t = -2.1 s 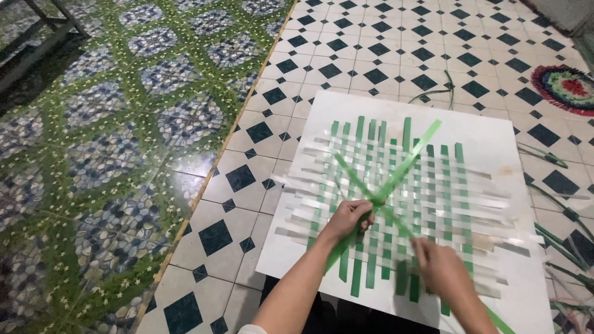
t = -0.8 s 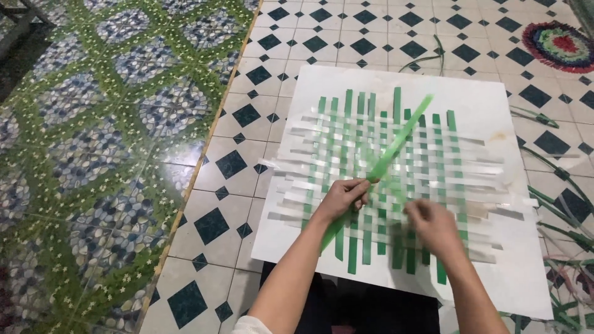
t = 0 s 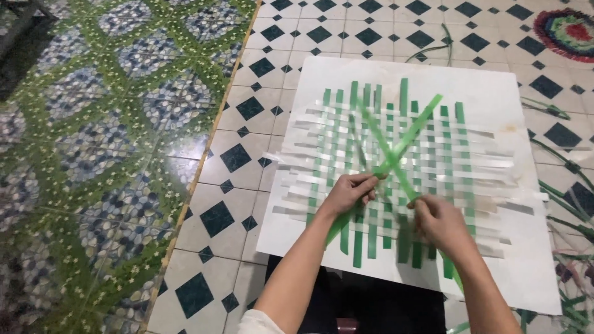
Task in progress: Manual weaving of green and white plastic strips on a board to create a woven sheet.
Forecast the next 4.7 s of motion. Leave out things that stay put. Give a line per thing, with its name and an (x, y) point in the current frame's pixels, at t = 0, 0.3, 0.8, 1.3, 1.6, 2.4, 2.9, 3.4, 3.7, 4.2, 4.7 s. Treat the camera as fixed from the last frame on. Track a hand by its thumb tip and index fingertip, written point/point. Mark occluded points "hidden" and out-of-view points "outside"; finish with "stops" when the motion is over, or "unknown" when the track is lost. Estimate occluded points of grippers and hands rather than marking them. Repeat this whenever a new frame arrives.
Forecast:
light green plastic strip: (411, 195) (398, 205) (398, 203) (395, 202) (407, 199) (400, 204) (397, 204) (399, 205) (413, 193) (414, 194) (403, 204)
right hand: (413, 204)/(406, 210) (405, 209)/(401, 220) (406, 213)/(396, 221) (399, 208)/(401, 228) (410, 201)/(408, 214) (402, 213)/(400, 219) (401, 213)/(400, 226) (402, 210)/(401, 223) (416, 203)/(410, 218) (418, 204)/(412, 218) (411, 217)/(401, 220)

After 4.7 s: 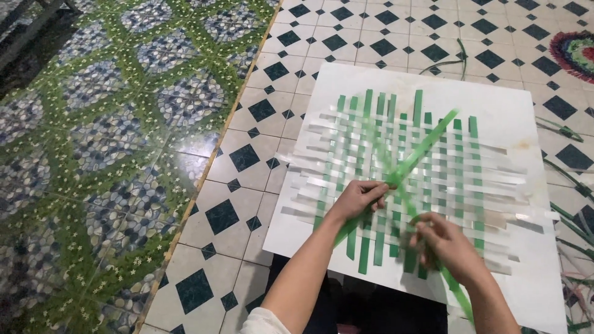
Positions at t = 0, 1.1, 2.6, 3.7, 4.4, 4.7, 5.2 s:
light green plastic strip: (412, 212) (416, 216) (418, 219) (420, 224) stops
right hand: (420, 227)/(410, 228) (421, 223)/(416, 229) (422, 226)/(418, 239) (426, 231)/(419, 246) (426, 235)/(412, 243) (425, 229)/(417, 239) (423, 234)/(417, 248)

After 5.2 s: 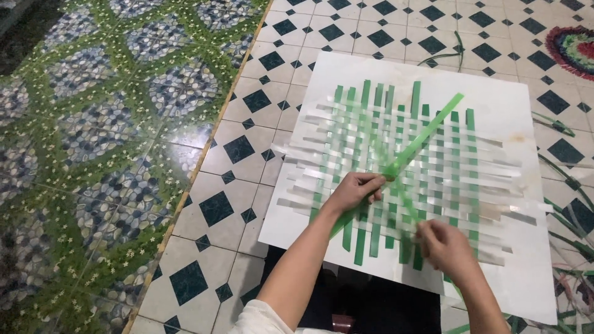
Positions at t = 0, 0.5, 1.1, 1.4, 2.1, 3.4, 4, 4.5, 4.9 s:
light green plastic strip: (414, 216) (412, 219) (425, 214) (419, 218) (423, 210) (415, 224) (413, 221) (411, 221) (428, 213)
right hand: (419, 225)/(412, 240) (417, 229)/(414, 248) (431, 225)/(423, 242) (427, 223)/(419, 242) (428, 221)/(423, 240) (420, 232)/(416, 248) (420, 230)/(415, 245) (417, 231)/(415, 249) (435, 223)/(425, 242)

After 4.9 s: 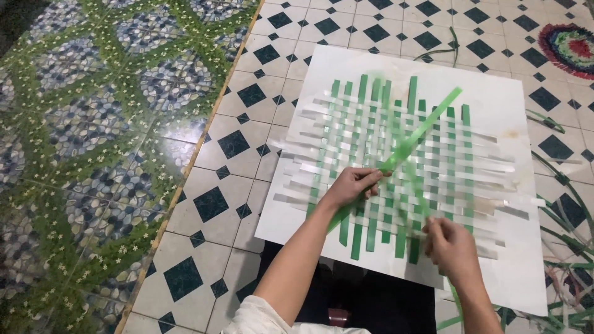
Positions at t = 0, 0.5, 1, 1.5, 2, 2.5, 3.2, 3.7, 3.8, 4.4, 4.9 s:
light green plastic strip: (424, 208) (418, 211) (418, 210) (425, 205) (408, 217) (404, 216) (417, 204) (414, 210) (401, 220) (420, 211) (418, 209)
left hand: (381, 175)/(389, 174) (380, 175)/(389, 174) (380, 175)/(389, 174) (380, 176)/(389, 174) (380, 176)/(388, 173) (381, 179)/(388, 174) (382, 178)/(389, 176) (367, 157)/(390, 173) (364, 156)/(389, 175) (381, 176)/(389, 174) (381, 178)/(389, 175)
right hand: (430, 217)/(421, 237) (427, 222)/(417, 232) (426, 220)/(416, 232) (433, 218)/(424, 224) (415, 225)/(413, 237) (411, 224)/(403, 238) (421, 217)/(413, 228) (419, 222)/(410, 231) (410, 228)/(402, 239) (429, 223)/(420, 237) (427, 221)/(418, 234)

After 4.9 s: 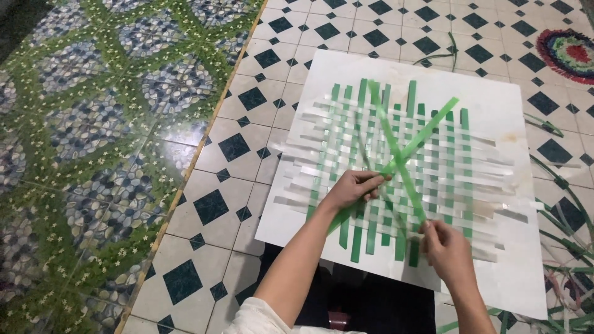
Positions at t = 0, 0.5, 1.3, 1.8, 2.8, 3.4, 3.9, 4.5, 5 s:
light green plastic strip: (419, 212) (421, 214) (406, 215) (397, 217) (415, 209) (403, 218) (402, 217) (409, 214) (407, 215)
right hand: (427, 223)/(418, 236) (429, 223)/(419, 235) (411, 222)/(404, 235) (403, 230)/(396, 240) (420, 222)/(411, 228) (407, 228)/(402, 240) (408, 230)/(399, 240) (416, 225)/(407, 233) (414, 227)/(404, 237)

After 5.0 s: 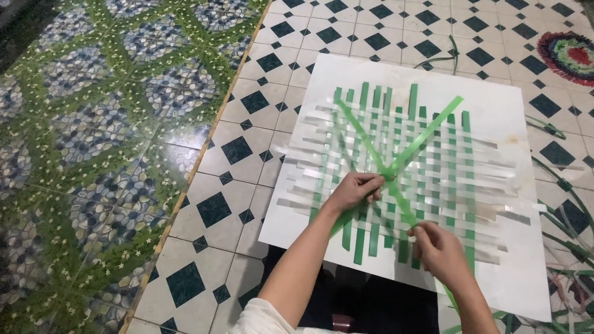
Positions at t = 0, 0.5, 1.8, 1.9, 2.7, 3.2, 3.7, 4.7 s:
light green plastic strip: (409, 216) (411, 218) (409, 221) (420, 216) (422, 215) (413, 219) (416, 217) (409, 222)
right hand: (416, 228)/(406, 238) (419, 229)/(410, 240) (416, 232)/(409, 245) (426, 226)/(419, 237) (429, 226)/(419, 238) (419, 228)/(413, 237) (421, 228)/(412, 235) (414, 232)/(411, 246)

